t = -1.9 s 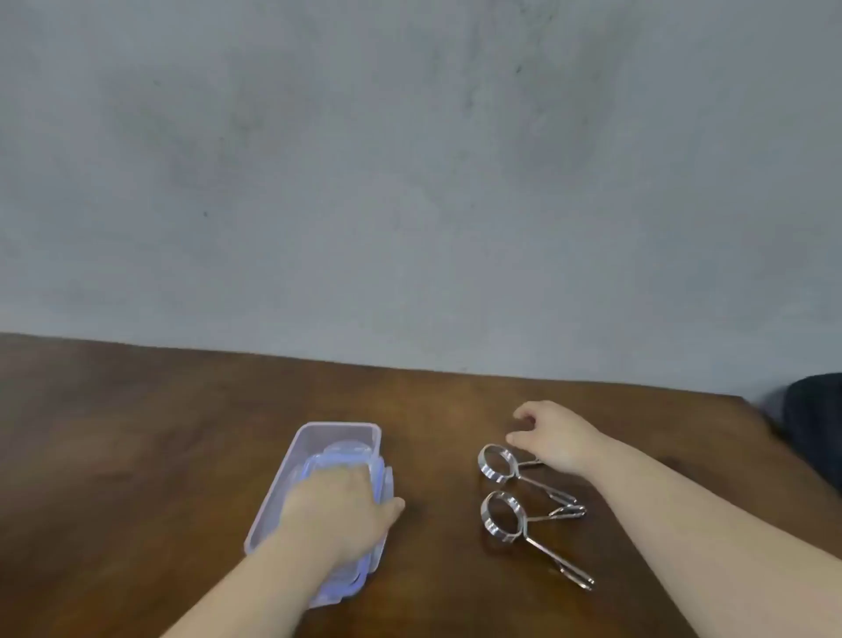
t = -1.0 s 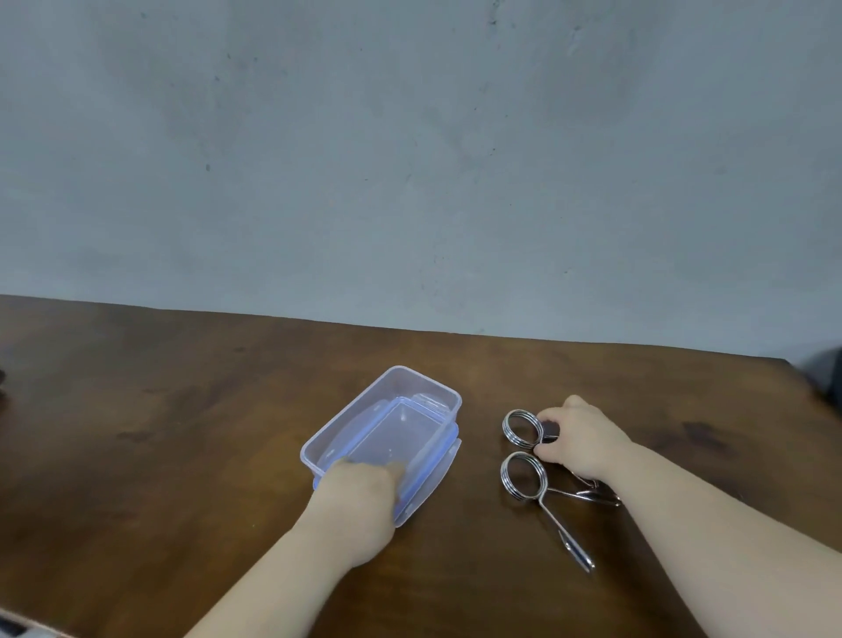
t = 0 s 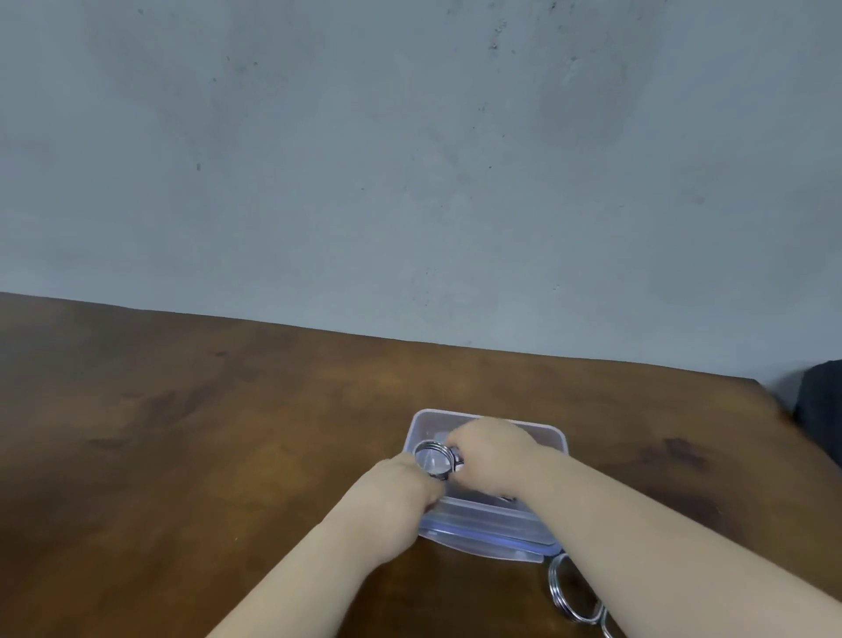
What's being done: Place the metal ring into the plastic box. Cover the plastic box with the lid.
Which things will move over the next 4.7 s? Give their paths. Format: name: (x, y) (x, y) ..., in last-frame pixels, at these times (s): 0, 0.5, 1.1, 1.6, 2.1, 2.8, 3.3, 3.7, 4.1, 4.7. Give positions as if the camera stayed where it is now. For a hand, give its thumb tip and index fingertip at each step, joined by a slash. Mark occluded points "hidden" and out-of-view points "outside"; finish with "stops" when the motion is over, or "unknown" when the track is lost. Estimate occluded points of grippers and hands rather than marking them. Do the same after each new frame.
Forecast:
clear plastic box: (484, 476) (489, 476) (496, 473) (496, 474) (501, 477) (500, 476) (500, 468) (526, 416) (523, 435) (503, 479)
clear lid with blue rim: (487, 501) (500, 497) (500, 497) (500, 497) (500, 497) (500, 497) (499, 497) (497, 498) (470, 572) (472, 502)
metal spring ring with handles: (455, 464) (475, 472) stops
metal spring ring with handles: (596, 612) (596, 612) (605, 611) (610, 500) (500, 458) (494, 473) (503, 466) stops
left hand: (408, 504)/(425, 502) (410, 502)/(434, 502) (419, 497)/(437, 507) (420, 499)/(439, 505) (419, 502)/(440, 505) (420, 498)/(450, 501) (447, 515)/(441, 477) (458, 553)/(463, 534) (414, 490)/(409, 506) (414, 412)/(419, 430)
right hand: (459, 469)/(467, 474) (485, 438)/(472, 438) outside/(581, 563) (597, 535)/(583, 483) (492, 475)/(481, 442) (492, 475)/(483, 448) (512, 501)/(529, 510) (533, 451)/(557, 461) (537, 467)/(563, 476) (556, 476)/(550, 491)

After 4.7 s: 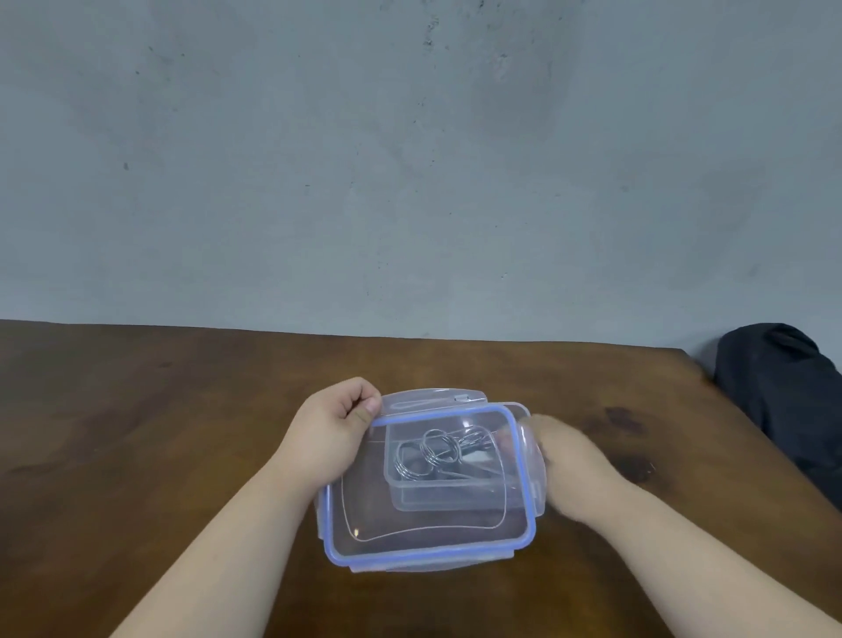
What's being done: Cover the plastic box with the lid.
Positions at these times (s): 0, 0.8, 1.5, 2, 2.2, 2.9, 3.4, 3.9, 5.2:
clear plastic box: (459, 458) (475, 443) stops
clear lid with blue rim: (429, 481) (461, 443) (464, 437) (464, 435) (463, 435) (466, 437) (471, 435) (473, 440) (474, 442)
left hand: (369, 402)/(375, 419) (431, 381)/(426, 395) (402, 390)/(393, 410) (400, 386)/(400, 405) (397, 386)/(396, 404) (399, 390)/(406, 409) (406, 386)/(409, 410) (409, 397)/(430, 386) (464, 462)/(456, 396)
right hand: (508, 450)/(503, 464) (526, 403)/(525, 409) (529, 395)/(523, 409) (530, 400)/(522, 408) (534, 402)/(520, 408) (526, 390)/(518, 407) (518, 384)/(517, 410) (514, 417)/(495, 394) (496, 500)/(474, 395)

